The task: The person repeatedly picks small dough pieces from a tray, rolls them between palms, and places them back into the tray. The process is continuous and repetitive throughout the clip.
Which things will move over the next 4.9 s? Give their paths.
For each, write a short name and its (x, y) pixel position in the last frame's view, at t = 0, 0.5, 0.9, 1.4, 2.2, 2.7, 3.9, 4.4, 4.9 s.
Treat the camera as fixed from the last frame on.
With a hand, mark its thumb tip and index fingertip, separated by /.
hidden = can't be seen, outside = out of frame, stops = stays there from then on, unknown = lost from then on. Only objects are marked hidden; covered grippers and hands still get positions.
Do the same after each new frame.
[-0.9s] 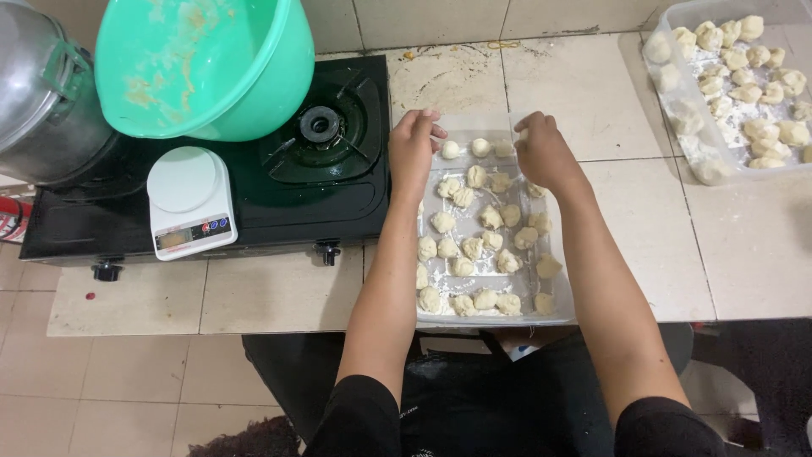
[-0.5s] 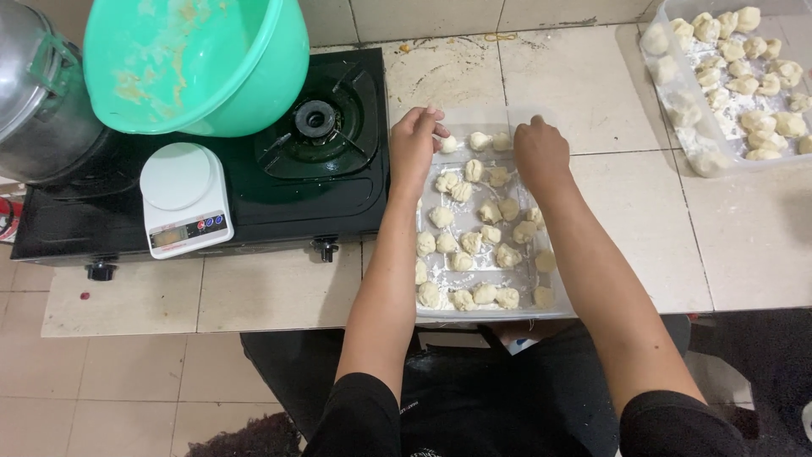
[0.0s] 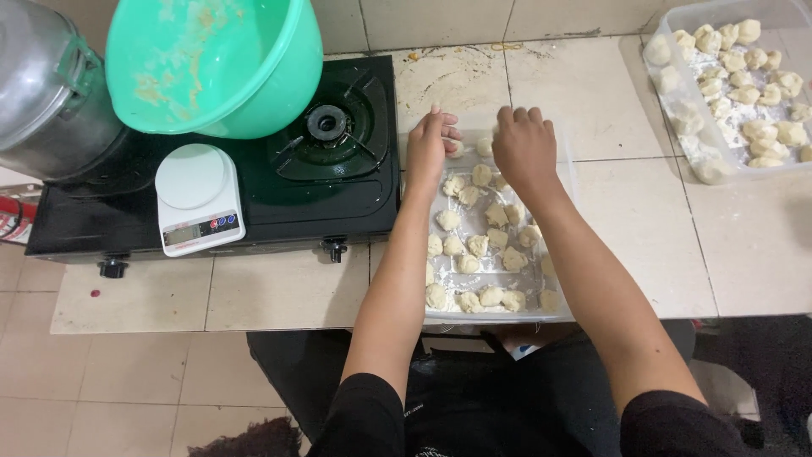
left hand: (438, 108)/(456, 121) (482, 108)/(513, 105) (462, 105)/(514, 109) (457, 110)/(515, 116) (452, 105)/(504, 104) (402, 98)/(459, 63) (442, 101)/(508, 119) (401, 185)/(411, 109) (403, 114)/(459, 67)
right hand: (503, 140)/(506, 126) (470, 146)/(466, 68) (439, 190)/(436, 108) (460, 162)/(484, 72) (455, 171)/(467, 87) (426, 207)/(418, 137) (448, 169)/(458, 82) (439, 167)/(460, 77) (449, 172)/(457, 87)

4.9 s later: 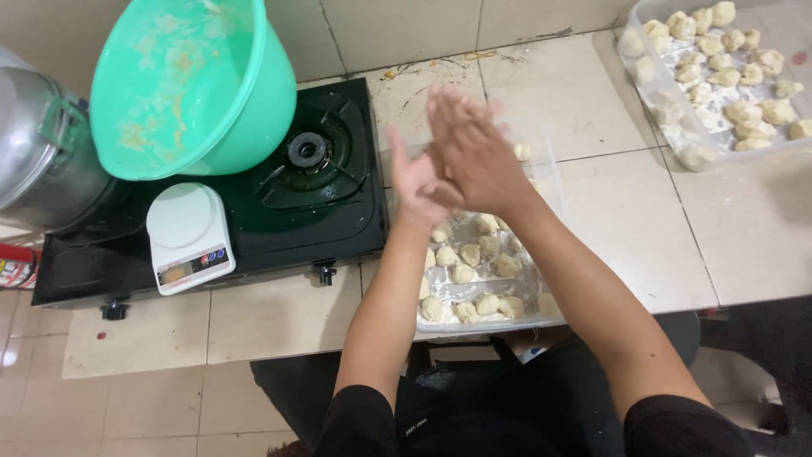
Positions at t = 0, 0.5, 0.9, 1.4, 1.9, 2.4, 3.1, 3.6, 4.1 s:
small pale dough ball: hidden (447, 171) (443, 171) (423, 172) (481, 146) (499, 137) (496, 156) (491, 155) hidden
left hand: (371, 139)/(424, 88) (363, 121)/(439, 89) (416, 117)/(482, 120) (347, 141)/(376, 110) (389, 122)/(421, 110) (442, 135)/(446, 135) (429, 159)/(433, 160) (424, 154)/(431, 155) (434, 150)/(438, 155)
right hand: (422, 190)/(422, 108) (420, 195)/(413, 125) (433, 173)/(434, 98) (405, 183)/(398, 138) (475, 111)/(467, 145) (497, 132)/(489, 128) (511, 147)/(502, 138) (541, 122)/(526, 117) (470, 157)/(461, 150)

